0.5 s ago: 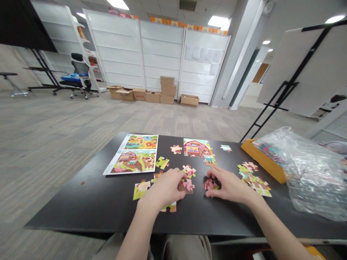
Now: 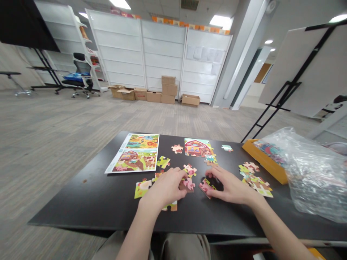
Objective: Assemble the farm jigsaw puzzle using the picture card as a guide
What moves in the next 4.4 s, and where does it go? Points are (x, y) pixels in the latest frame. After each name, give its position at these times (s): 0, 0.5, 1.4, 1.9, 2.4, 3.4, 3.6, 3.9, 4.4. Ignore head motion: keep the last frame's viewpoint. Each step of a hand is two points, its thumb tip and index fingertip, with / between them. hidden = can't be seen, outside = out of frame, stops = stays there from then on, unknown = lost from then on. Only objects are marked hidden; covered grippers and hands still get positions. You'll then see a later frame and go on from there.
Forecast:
pink and brown pig puzzle piece: (188, 185) (191, 185) (194, 186) stops
left hand: (185, 189)/(186, 183) (185, 190)/(190, 184) (191, 192)/(189, 181) (192, 171)/(185, 169) (190, 171)/(188, 165) (196, 168)/(197, 163) (196, 169)/(197, 165) (195, 169)/(196, 166) (193, 169)/(194, 169)
right hand: (209, 192)/(206, 180) (210, 194)/(200, 184) (205, 183)/(202, 177) (254, 159)/(251, 159) (242, 169)/(239, 170) (228, 156)/(226, 157) (234, 154)/(231, 154) (242, 159)/(241, 157) (244, 171)/(245, 167)

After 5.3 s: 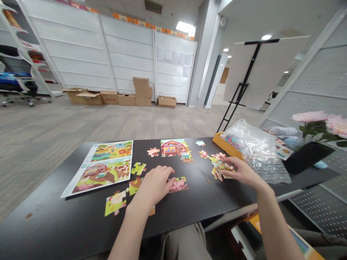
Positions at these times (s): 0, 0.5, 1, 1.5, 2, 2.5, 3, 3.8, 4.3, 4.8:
fence corner puzzle piece: (228, 173) (244, 181) stops
small green puzzle piece: hidden hidden (231, 174) (228, 169) (205, 171) stops
left hand: (172, 178)/(173, 176) (170, 177)/(171, 176) (170, 179)/(170, 176) (171, 189)/(172, 181) stops
right hand: (221, 171)/(220, 163) (238, 183)/(235, 178) (231, 179)/(230, 169) (230, 173)/(229, 165) (208, 178)/(205, 172) (216, 174)/(214, 168) (226, 175)/(224, 169) (233, 165)/(233, 163) (228, 170)/(227, 167) (226, 174)/(224, 167)

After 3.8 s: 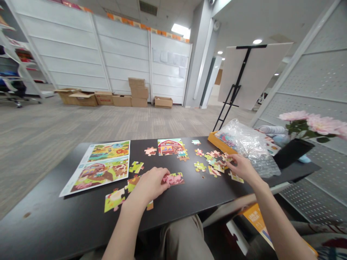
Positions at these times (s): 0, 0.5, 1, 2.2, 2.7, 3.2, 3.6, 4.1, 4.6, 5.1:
fence corner puzzle piece: (236, 177) (236, 177) (236, 177) (236, 177) (236, 177) (236, 177) (223, 189) (211, 191) (210, 191) (207, 191)
green, brown and white puzzle piece: hidden (220, 166) (220, 166) (198, 184) (197, 186) (200, 187) (198, 188) stops
left hand: (166, 184)/(169, 178) (167, 184)/(169, 178) (166, 184)/(169, 178) (164, 183)/(168, 178) (185, 190)/(186, 186) (199, 192)/(198, 183) (197, 192)/(197, 183) (196, 193)/(196, 184) (195, 193)/(196, 185) (195, 193)/(196, 187)
right hand: (227, 161)/(226, 159) (222, 166)/(220, 163) (220, 170)/(218, 163) (203, 190)/(198, 184) (213, 184)/(210, 179) (237, 181)/(234, 173) (225, 193)/(221, 184) (215, 196)/(212, 185) (215, 196)/(213, 188) (213, 195)/(203, 190)

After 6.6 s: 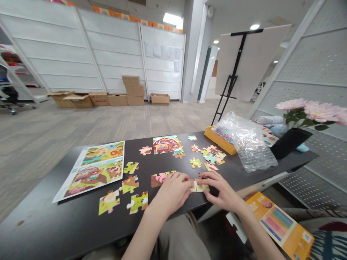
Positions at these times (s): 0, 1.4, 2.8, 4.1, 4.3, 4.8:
green, brown and white puzzle piece: (193, 186) (195, 187) (139, 170) stops
fence edge puzzle piece: hidden hidden hidden (222, 155) (215, 159) (190, 170)
left hand: (190, 190)/(194, 188) (196, 194)/(194, 186) (188, 184)/(192, 182) (197, 187)/(200, 175) (197, 187)/(199, 172) (187, 178)/(188, 164)
right hand: (208, 190)/(198, 184) (208, 187)/(201, 181) (210, 177)/(206, 172) (221, 155)/(223, 151) (217, 157)/(219, 153) (195, 170)/(197, 168)

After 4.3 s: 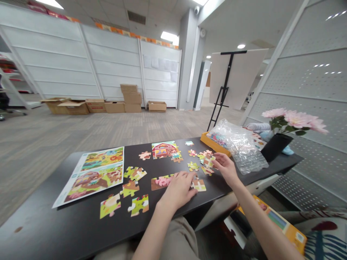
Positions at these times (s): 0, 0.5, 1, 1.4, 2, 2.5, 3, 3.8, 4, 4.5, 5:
fence edge puzzle piece: (210, 162) (187, 172) (186, 184) (191, 184) (191, 184) stops
left hand: (195, 189)/(196, 174) (186, 180)/(186, 166) (185, 192)/(187, 184) (188, 194)/(189, 187) (190, 191)/(190, 189) (191, 190)/(190, 189) (191, 191)/(192, 185) (194, 189)/(196, 187) (194, 188)/(198, 184) (195, 190)/(197, 190) (197, 192)/(198, 191)
right hand: (212, 160)/(214, 156) (193, 172)/(195, 170) (200, 190)/(197, 179) (201, 188)/(198, 181) (201, 188)/(197, 184) (201, 188)/(198, 183) (209, 176)/(206, 174) (209, 169)/(207, 163) (213, 169)/(209, 163) (210, 176)/(209, 176) (210, 174)/(211, 172)

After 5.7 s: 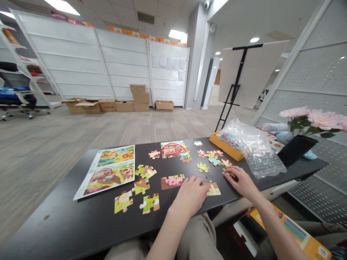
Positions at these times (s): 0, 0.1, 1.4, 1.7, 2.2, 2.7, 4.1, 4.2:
green, brown and white puzzle piece: (149, 172) (149, 172) (193, 172) (205, 176) (175, 162) (141, 171) (138, 176) (138, 176)
pink and brown animal puzzle piece: (226, 173) (230, 172) (228, 168) (237, 169) (235, 168) (234, 171) (223, 172) (223, 172)
left hand: (207, 195)/(207, 193) (207, 194)/(207, 192) (188, 176)/(191, 163) (201, 182)/(205, 167) (176, 166)/(174, 156) (142, 170)/(137, 166) (219, 203)/(215, 190) (223, 209)/(216, 191)
right hand: (225, 174)/(225, 174) (229, 173)/(228, 172) (227, 168)/(223, 168) (207, 172)/(203, 168) (234, 169)/(235, 166) (234, 172)/(233, 171) (224, 175)/(220, 173) (223, 175)/(220, 172)

